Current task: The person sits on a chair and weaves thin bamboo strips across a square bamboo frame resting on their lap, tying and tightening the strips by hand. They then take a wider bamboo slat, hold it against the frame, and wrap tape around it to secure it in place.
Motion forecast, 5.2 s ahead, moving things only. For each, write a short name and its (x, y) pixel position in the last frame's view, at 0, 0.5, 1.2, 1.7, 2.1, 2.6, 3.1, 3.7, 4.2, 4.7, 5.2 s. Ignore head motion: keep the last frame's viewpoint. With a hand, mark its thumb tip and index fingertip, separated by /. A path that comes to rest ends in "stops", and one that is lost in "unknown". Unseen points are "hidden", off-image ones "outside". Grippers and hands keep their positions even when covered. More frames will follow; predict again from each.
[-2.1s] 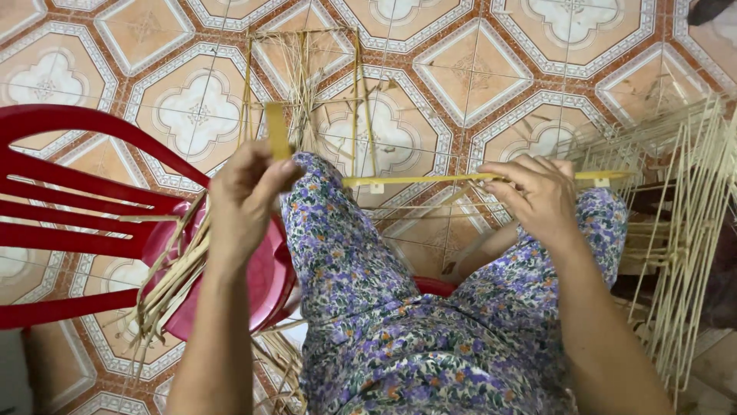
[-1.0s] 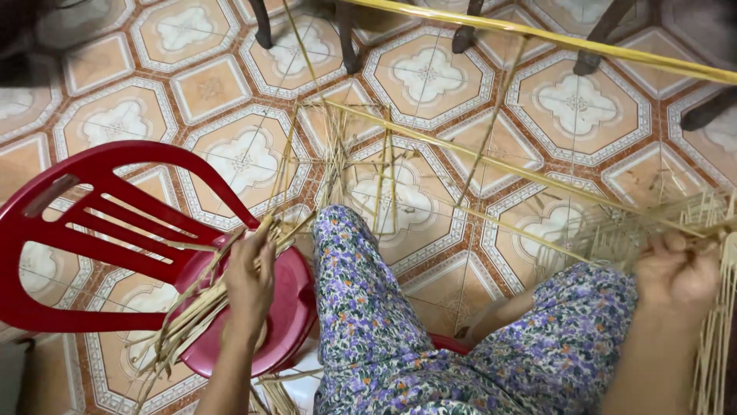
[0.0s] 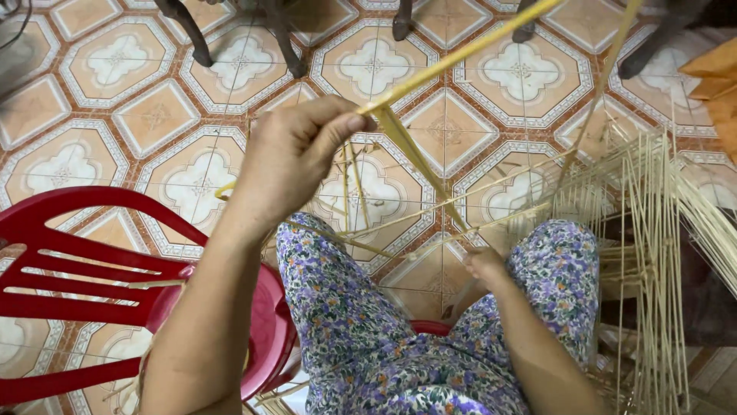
yellow rectangular frame: (432, 167) (447, 211) (437, 247) (450, 253) (448, 257) (436, 259) (439, 252) (440, 250) (432, 258) (479, 256) (459, 247)
wide flat pale strip: hidden hidden hidden hidden hidden hidden hidden (203, 283) (193, 235) (410, 242) (560, 361)
left hand: (363, 122)/(371, 126) (429, 209)/(429, 211) (431, 248)/(429, 247) (439, 256)/(434, 253) (435, 254)/(433, 247) (430, 260)/(421, 241) (241, 225)/(243, 219) (232, 238)/(228, 243) (199, 215)/(200, 212) (381, 238)/(363, 223) (318, 232)/(328, 218)
right hand: (467, 256)/(466, 250) (556, 259)/(560, 247) (534, 259)/(545, 251) (537, 262)/(547, 245) (532, 265)/(545, 248) (537, 270)/(546, 253) (547, 259)/(546, 239) (547, 254)/(548, 239) (524, 262)/(520, 248) (419, 273)/(418, 223) (488, 318)/(487, 327)

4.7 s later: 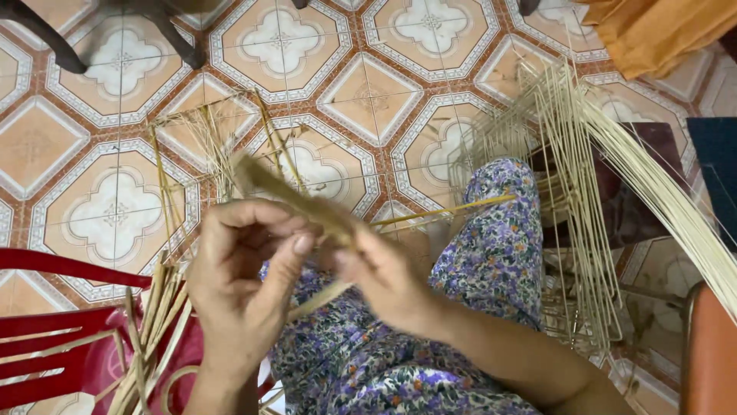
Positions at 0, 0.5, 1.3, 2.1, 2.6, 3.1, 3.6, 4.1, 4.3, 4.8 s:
yellow rectangular frame: (403, 220) (392, 215) (391, 212) (387, 212) (399, 207) (396, 206) (394, 209) (391, 209) (403, 205) (397, 209)
wide flat pale strip: (328, 225) (499, 295) (317, 244) (295, 293) (368, 258) (266, 166) (291, 261) (354, 315) (311, 189) (270, 201)
left hand: (292, 230)/(268, 219) (241, 241)/(249, 223) (239, 241)/(247, 244) (258, 247)/(249, 237) (273, 250)/(244, 232) (265, 239)/(261, 233) (271, 250)/(279, 232) (273, 250)/(270, 233) (281, 231)/(286, 232) (276, 213)/(285, 222)
right hand: (349, 254)/(335, 203) (430, 276)/(432, 285) (317, 241)/(316, 251) (305, 302)/(300, 309) (259, 205)/(245, 232) (310, 176)/(296, 203) (299, 267)/(303, 275) (282, 265)/(282, 290) (269, 182)/(239, 213) (288, 223)/(292, 216)

